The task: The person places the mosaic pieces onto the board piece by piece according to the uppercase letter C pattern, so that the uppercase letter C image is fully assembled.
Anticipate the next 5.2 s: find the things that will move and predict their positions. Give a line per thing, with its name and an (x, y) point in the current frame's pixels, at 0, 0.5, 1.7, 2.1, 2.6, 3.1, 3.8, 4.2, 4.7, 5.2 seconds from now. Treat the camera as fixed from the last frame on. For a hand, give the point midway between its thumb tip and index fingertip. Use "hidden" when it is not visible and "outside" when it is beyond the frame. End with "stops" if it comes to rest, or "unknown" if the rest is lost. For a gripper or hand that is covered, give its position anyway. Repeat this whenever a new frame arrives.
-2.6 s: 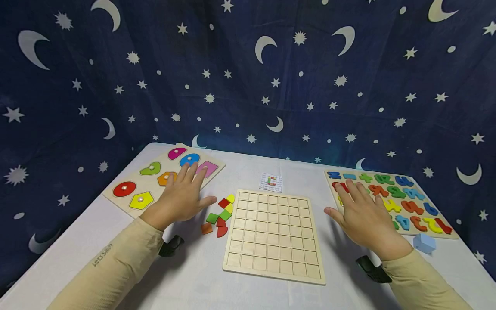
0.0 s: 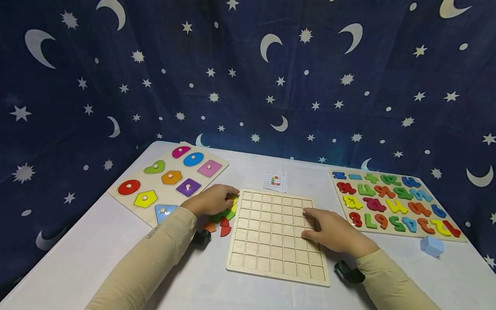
yellow quarter-circle tile: (235, 199) (233, 199) (234, 198) (235, 198) (234, 198) (242, 202) (257, 205) (259, 207) (262, 208) (265, 207)
left hand: (238, 200) (232, 198) (237, 199) (236, 200) (236, 200) (244, 204) (259, 206) (261, 209) stops

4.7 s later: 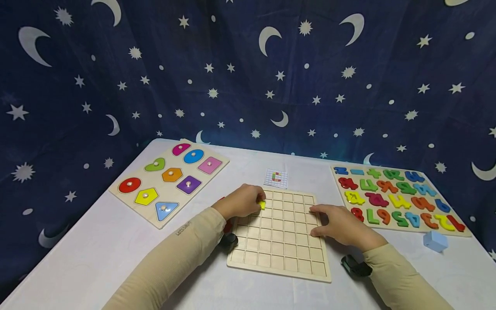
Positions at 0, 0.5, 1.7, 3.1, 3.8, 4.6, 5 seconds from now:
red square tile: hidden hidden hidden (224, 201) (222, 202) (236, 194) (250, 195)
left hand: (263, 205) (264, 204) (262, 202) (226, 203) (220, 204) (235, 195) (249, 195)

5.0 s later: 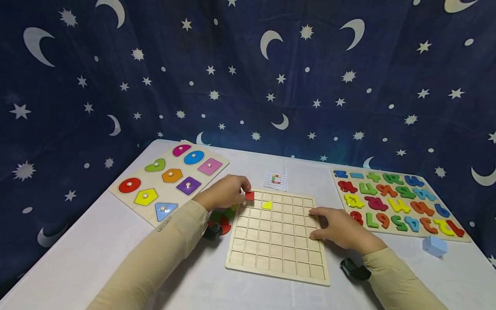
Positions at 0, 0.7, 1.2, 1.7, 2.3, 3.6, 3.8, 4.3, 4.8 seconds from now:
red square tile: (250, 196) (268, 201) (272, 203) (275, 205) stops
left hand: (249, 197) (268, 201) (271, 203) (274, 204) (276, 206) (269, 199) (261, 196) (240, 201) (238, 204)

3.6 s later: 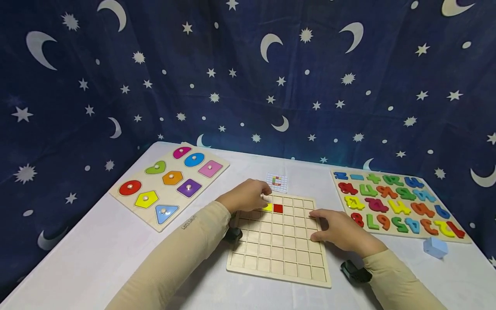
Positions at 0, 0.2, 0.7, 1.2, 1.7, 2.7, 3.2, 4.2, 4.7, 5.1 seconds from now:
yellow quarter-circle tile: (235, 208) (235, 208) (235, 208) (235, 208) (233, 207) (233, 205) (233, 202) (270, 203) (286, 206) (289, 209)
left hand: (270, 200) (261, 198) (241, 203) (239, 206) (234, 207) (234, 206) (233, 202) (269, 202) (287, 206) (289, 208)

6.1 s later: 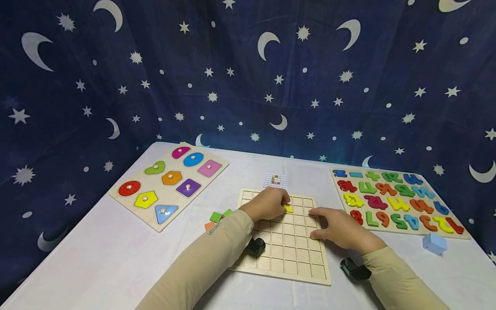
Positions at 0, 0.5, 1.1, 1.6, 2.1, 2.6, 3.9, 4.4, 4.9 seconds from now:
left hand: (288, 207) (287, 208) (284, 204) (267, 196) (245, 198) (231, 209) (228, 212) stops

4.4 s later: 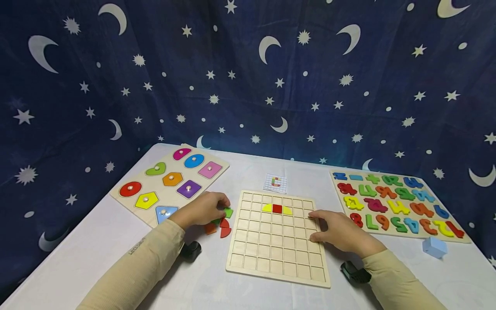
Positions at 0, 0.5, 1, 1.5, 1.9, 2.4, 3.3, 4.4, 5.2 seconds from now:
green square tile: (229, 213) (229, 212) (235, 209) (256, 214) (263, 217) stops
left hand: (227, 213) (228, 214) (234, 210) (256, 213) (263, 216) (265, 217) (266, 216) (267, 214) (261, 211)

